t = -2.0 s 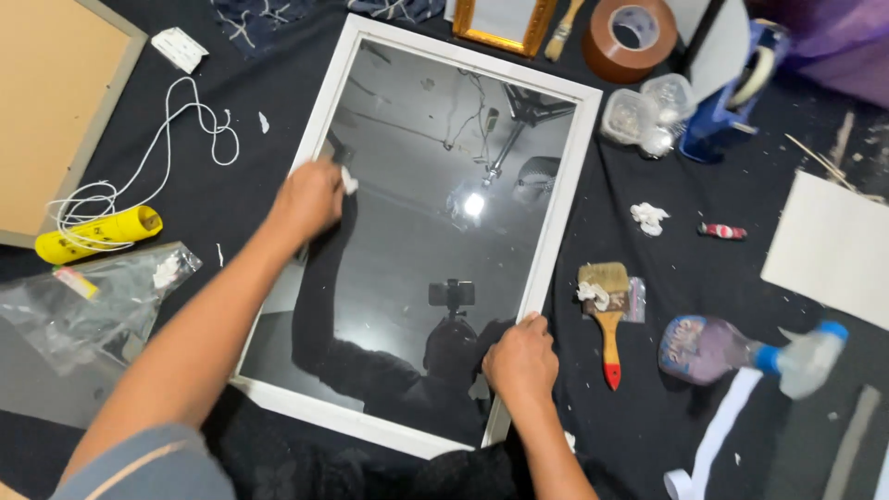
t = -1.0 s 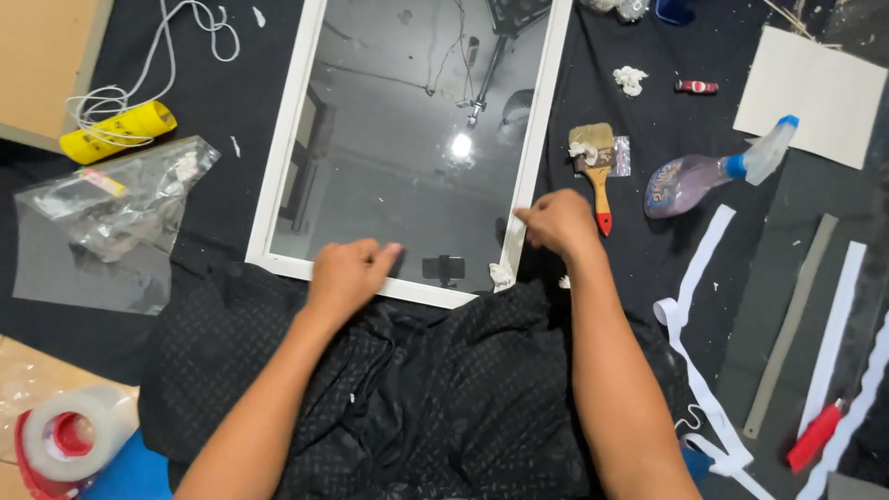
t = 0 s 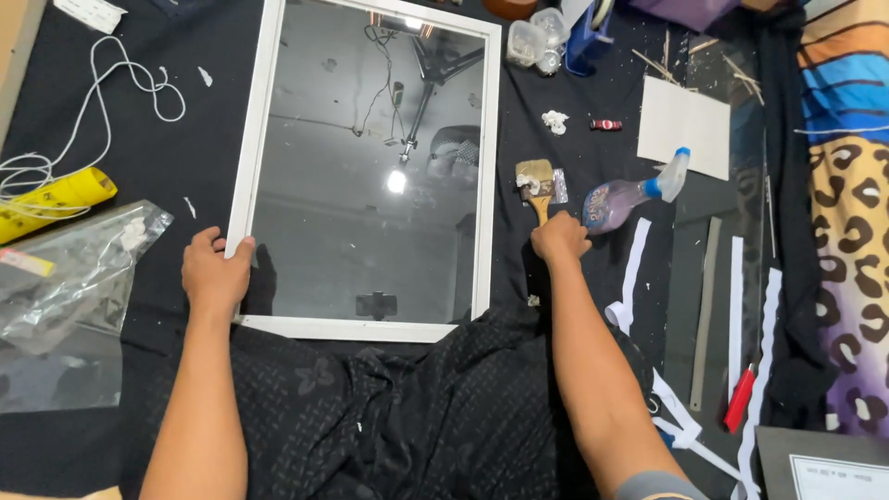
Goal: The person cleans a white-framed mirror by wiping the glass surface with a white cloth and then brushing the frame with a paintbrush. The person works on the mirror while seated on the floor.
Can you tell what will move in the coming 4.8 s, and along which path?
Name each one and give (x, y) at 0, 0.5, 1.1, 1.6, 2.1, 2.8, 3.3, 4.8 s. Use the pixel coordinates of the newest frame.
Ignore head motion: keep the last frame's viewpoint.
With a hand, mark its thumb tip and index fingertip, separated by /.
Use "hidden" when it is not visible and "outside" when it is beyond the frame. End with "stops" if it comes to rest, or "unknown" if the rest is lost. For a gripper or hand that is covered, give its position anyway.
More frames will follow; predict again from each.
crumpled white wiping cloth: (536, 265) (572, 250) (572, 250) hidden hidden (568, 253) (509, 212) (490, 154)
paintbrush with red-tipped handle: (539, 199) (574, 191) (574, 195) (550, 219) (600, 253) (542, 295) stops
left hand: (247, 241)/(217, 232) (248, 243)/(220, 233) (245, 241)/(219, 233) (247, 243)/(244, 254) (506, 438)/(469, 394) (495, 397)/(452, 378) (504, 402)/(456, 380) (485, 368)/(458, 326)
right hand: (543, 230)/(555, 226) (594, 177)/(598, 181) (594, 178)/(591, 195) (560, 205)/(555, 225) (618, 226)/(610, 243) (571, 253)/(583, 249) (514, 219)/(514, 207) (502, 156)/(489, 154)

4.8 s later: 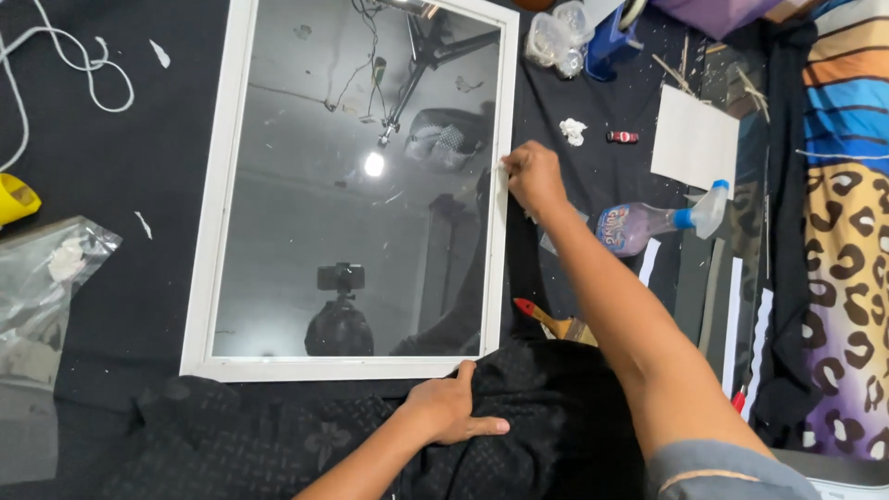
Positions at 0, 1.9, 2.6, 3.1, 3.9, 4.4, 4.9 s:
crumpled white wiping cloth: (504, 165) outside outside outside (245, 104) (237, 182) (229, 225)
left hand: (508, 425)/(469, 363) (440, 336)/(401, 281) (210, 228)/(197, 217) (218, 261)/(220, 255) (197, 256)/(208, 253) (189, 264)/(202, 260) (165, 235)/(166, 238)
right hand: (515, 167)/(502, 163) outside outside outside (255, 115)/(254, 115) (251, 183)/(252, 182) (240, 247)/(238, 246)

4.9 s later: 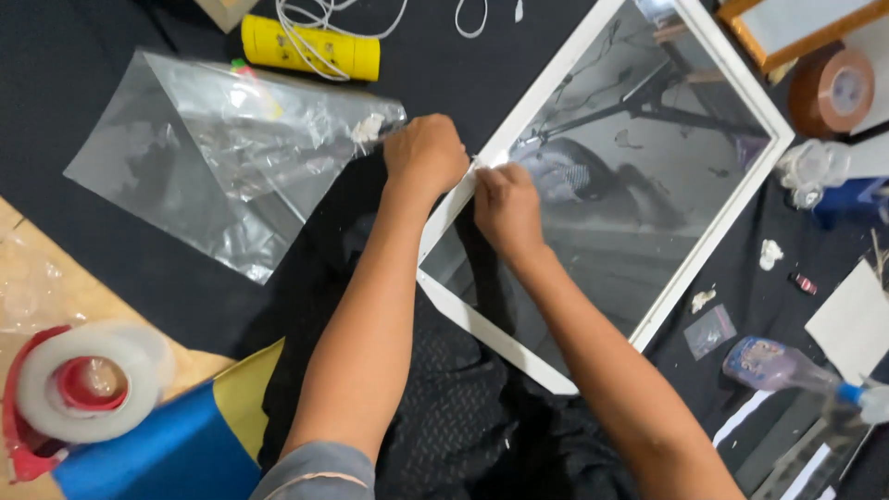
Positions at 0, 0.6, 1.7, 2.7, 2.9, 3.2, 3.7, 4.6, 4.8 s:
crumpled white wiping cloth: (481, 165) hidden outside (603, 448) (581, 413) hidden hidden (503, 357) (516, 368)
left hand: (455, 150)/(443, 150) (452, 170)/(439, 161) outside/(578, 467) (609, 457)/(612, 423) (557, 397)/(563, 379) (389, 276)/(387, 264) (435, 299)/(433, 291) (503, 354)/(496, 350) (558, 393)/(553, 392)
right hand: (478, 188)/(475, 186) (452, 273)/(449, 257) outside (610, 443)/(606, 430) (608, 429)/(597, 408) (629, 373)/(639, 373) (622, 370)/(627, 389) (617, 367)/(630, 364) (620, 370)/(632, 366)

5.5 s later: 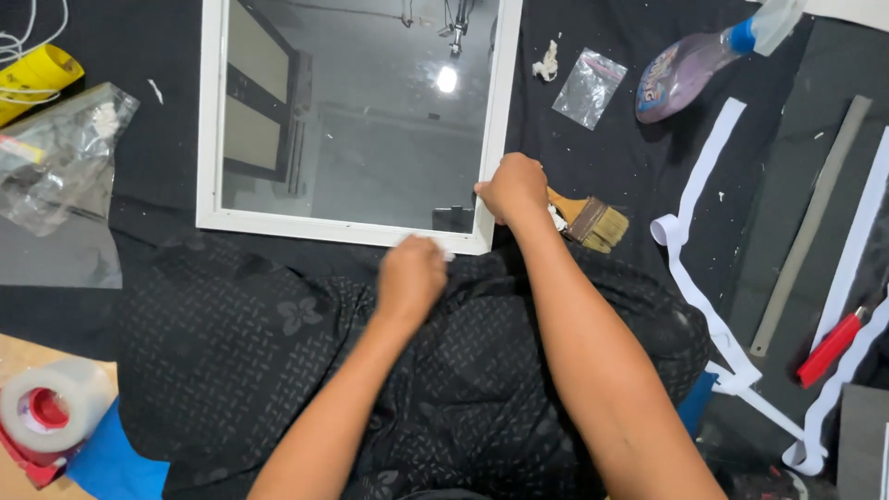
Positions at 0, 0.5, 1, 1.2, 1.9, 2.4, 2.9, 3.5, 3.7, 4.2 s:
crumpled white wiping cloth: (444, 254) (461, 225) (465, 227) (454, 229) (363, 225) (321, 218) (273, 213) (380, 207) (428, 215) (458, 156)
left hand: (441, 256)/(436, 262) (458, 225)/(452, 221) (460, 230)/(457, 222) (450, 233)/(447, 227) (355, 225)/(354, 218) (316, 215)/(312, 213) (267, 210)/(262, 203) (370, 204)/(366, 203) (425, 214)/(420, 210) (369, 221)/(349, 216)
right hand: (482, 186)/(503, 183) (484, 187)/(498, 191) (481, 188)/(500, 187) (482, 187)/(499, 187) (478, 190)/(504, 179) (478, 188)/(503, 180) (474, 195)/(504, 185) (459, 178)/(483, 190) (427, 204)/(431, 203) (482, 159)/(471, 152)

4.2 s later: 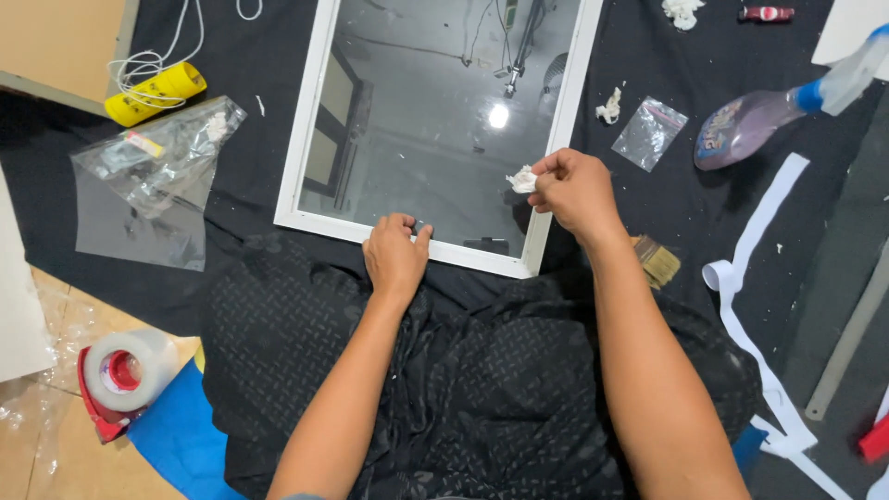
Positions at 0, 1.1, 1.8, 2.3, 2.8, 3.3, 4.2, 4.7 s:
crumpled white wiping cloth: (522, 179) (503, 206) (323, 217) (305, 186) outside outside (319, 153) outside
left hand: (427, 231)/(410, 225) (260, 149)/(232, 130) (293, 162)/(299, 156) (292, 164)/(291, 156) (313, 157)/(295, 154) (291, 159)/(306, 157) (304, 163)/(304, 154) (311, 149)/(299, 150)
right hand: (544, 184)/(535, 176) (514, 199)/(512, 197) (335, 211)/(325, 206) (308, 199)/(305, 195) outside outside (329, 164)/(327, 156) outside

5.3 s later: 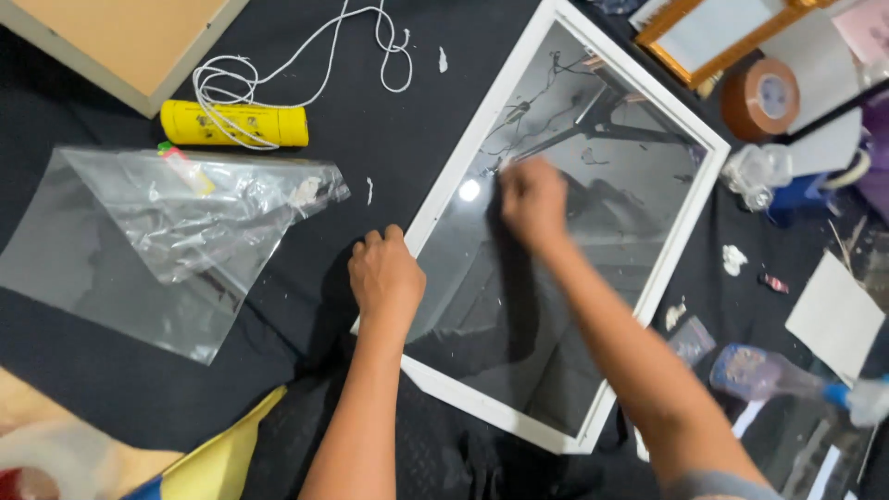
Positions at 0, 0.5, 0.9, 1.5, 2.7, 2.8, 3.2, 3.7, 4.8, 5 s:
crumpled white wiping cloth: (503, 169) (462, 275) (597, 54) (456, 364) (481, 371) (476, 380) (612, 126) (552, 276) (505, 367) (515, 366)
left hand: (405, 257)/(396, 245) (400, 272)/(392, 257) (405, 260)/(393, 252) (399, 262)/(389, 252) (404, 266)/(392, 255) (403, 268)/(392, 256) (404, 267)/(394, 258) (397, 269)/(383, 255) (487, 371)/(510, 369) (495, 377)/(522, 370)
right hand: (511, 180)/(511, 187) (466, 293)/(477, 298) (606, 62)/(611, 75) (469, 371)/(473, 380) (487, 382)/(498, 387) (488, 393)/(496, 390) (622, 139)/(619, 144) (559, 293)/(558, 296) (618, 361)/(626, 341) (617, 361)/(623, 347)

